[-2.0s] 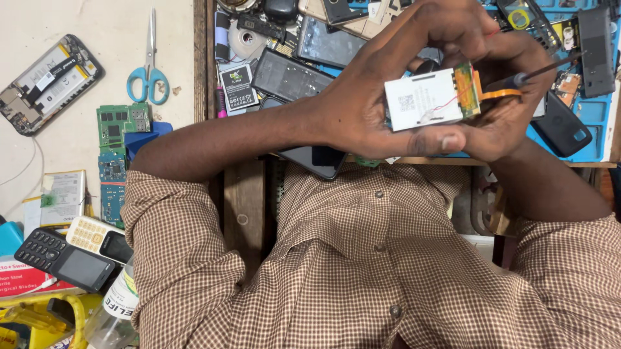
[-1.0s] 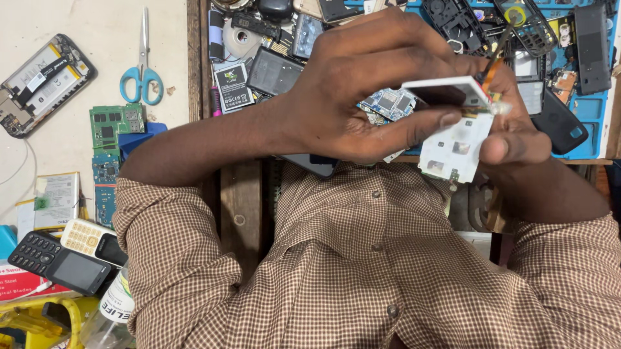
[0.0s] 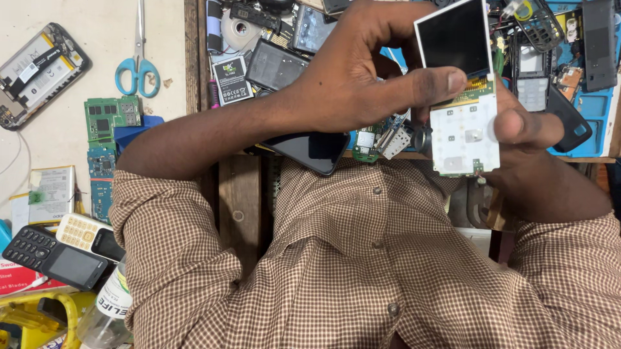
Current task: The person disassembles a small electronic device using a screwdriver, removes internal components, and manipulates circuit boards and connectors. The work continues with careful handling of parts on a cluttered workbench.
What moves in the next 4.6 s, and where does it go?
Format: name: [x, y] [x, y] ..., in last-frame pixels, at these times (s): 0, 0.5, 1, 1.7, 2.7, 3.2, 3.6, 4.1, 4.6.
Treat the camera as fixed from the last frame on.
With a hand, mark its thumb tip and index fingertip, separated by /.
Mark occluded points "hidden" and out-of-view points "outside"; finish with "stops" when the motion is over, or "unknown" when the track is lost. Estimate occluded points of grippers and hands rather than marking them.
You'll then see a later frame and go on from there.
phone circuit board with attached LCD screen: [462, 99] [461, 90] [462, 99] [452, 103] [450, 89] [442, 85] [438, 84] [434, 86] [428, 87]
blue-handled screwdriver: hidden hidden [544, 80] [526, 84] [517, 65] [497, 61] [493, 66] [485, 66] [488, 69]
left hand: [452, 85]/[451, 77] [448, 78]/[455, 60] [444, 101]/[442, 65] [424, 96]/[435, 58] [435, 92]/[430, 55] [440, 93]/[439, 56] [431, 95]/[439, 46] [428, 88]/[417, 53] [425, 86]/[410, 53]
right hand: [499, 121]/[432, 85] [484, 123]/[444, 94] [488, 109]/[483, 92] [472, 105]/[467, 97] [471, 93]/[462, 86] [454, 80]/[446, 69] [453, 72]/[446, 58] [447, 76]/[441, 64] [448, 82]/[439, 74]

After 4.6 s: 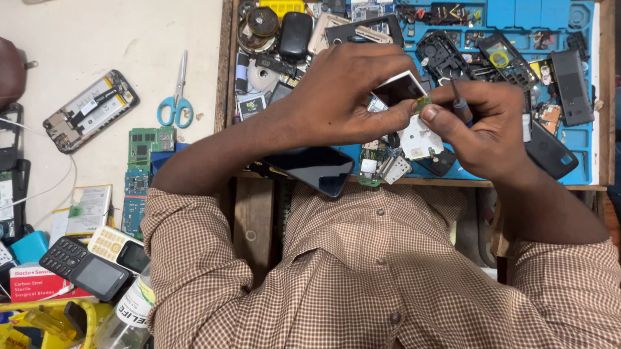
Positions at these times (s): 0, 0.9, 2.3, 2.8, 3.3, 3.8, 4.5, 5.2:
phone circuit board with attached LCD screen: [413, 114] [413, 131] [423, 131] [424, 124] [420, 130] [420, 121] [422, 129] [442, 124]
blue-handled screwdriver: [459, 102] [467, 121] [482, 116] [484, 114] [481, 120] [486, 111] [490, 117] [503, 114]
left hand: [409, 111]/[397, 88] [409, 126]/[396, 106] [414, 128]/[402, 121] [415, 122]/[416, 94] [418, 103]/[422, 46] [417, 97]/[398, 98] [421, 97]/[413, 86] [422, 85]/[376, 96]
right hand: [429, 112]/[422, 106] [431, 133]/[428, 129] [450, 134]/[439, 133] [447, 125]/[438, 122] [446, 136]/[434, 133] [447, 126]/[436, 122] [451, 136]/[440, 134] [468, 124]/[460, 125]

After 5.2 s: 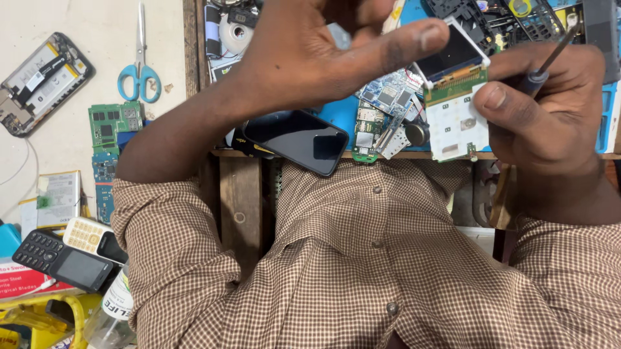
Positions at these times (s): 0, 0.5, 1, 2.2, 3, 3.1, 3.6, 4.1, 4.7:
phone circuit board with attached LCD screen: [454, 92] [451, 54] [403, 37] [399, 37] [396, 29] [387, 25] [403, 60] stops
blue-handled screwdriver: [538, 78] [533, 47] [438, 28] [436, 28] [432, 51] [416, 72] [427, 35] [431, 28] [475, 61]
left hand: [432, 45]/[368, 61] [441, 115]/[441, 94] [397, 51]/[401, 49] [392, 54]/[386, 53] [382, 41]/[373, 11] [384, 36]/[370, 7] [397, 61]/[399, 39] [388, 65]/[395, 19] [386, 75]/[390, 34]
right hand: [490, 93]/[477, 93] [476, 62]/[474, 47] [415, 43]/[417, 48] [413, 39]/[416, 45] [407, 41]/[414, 40] [393, 60]/[396, 52] [409, 42]/[397, 33] [456, 21]/[447, 28] [451, 63]/[461, 45]

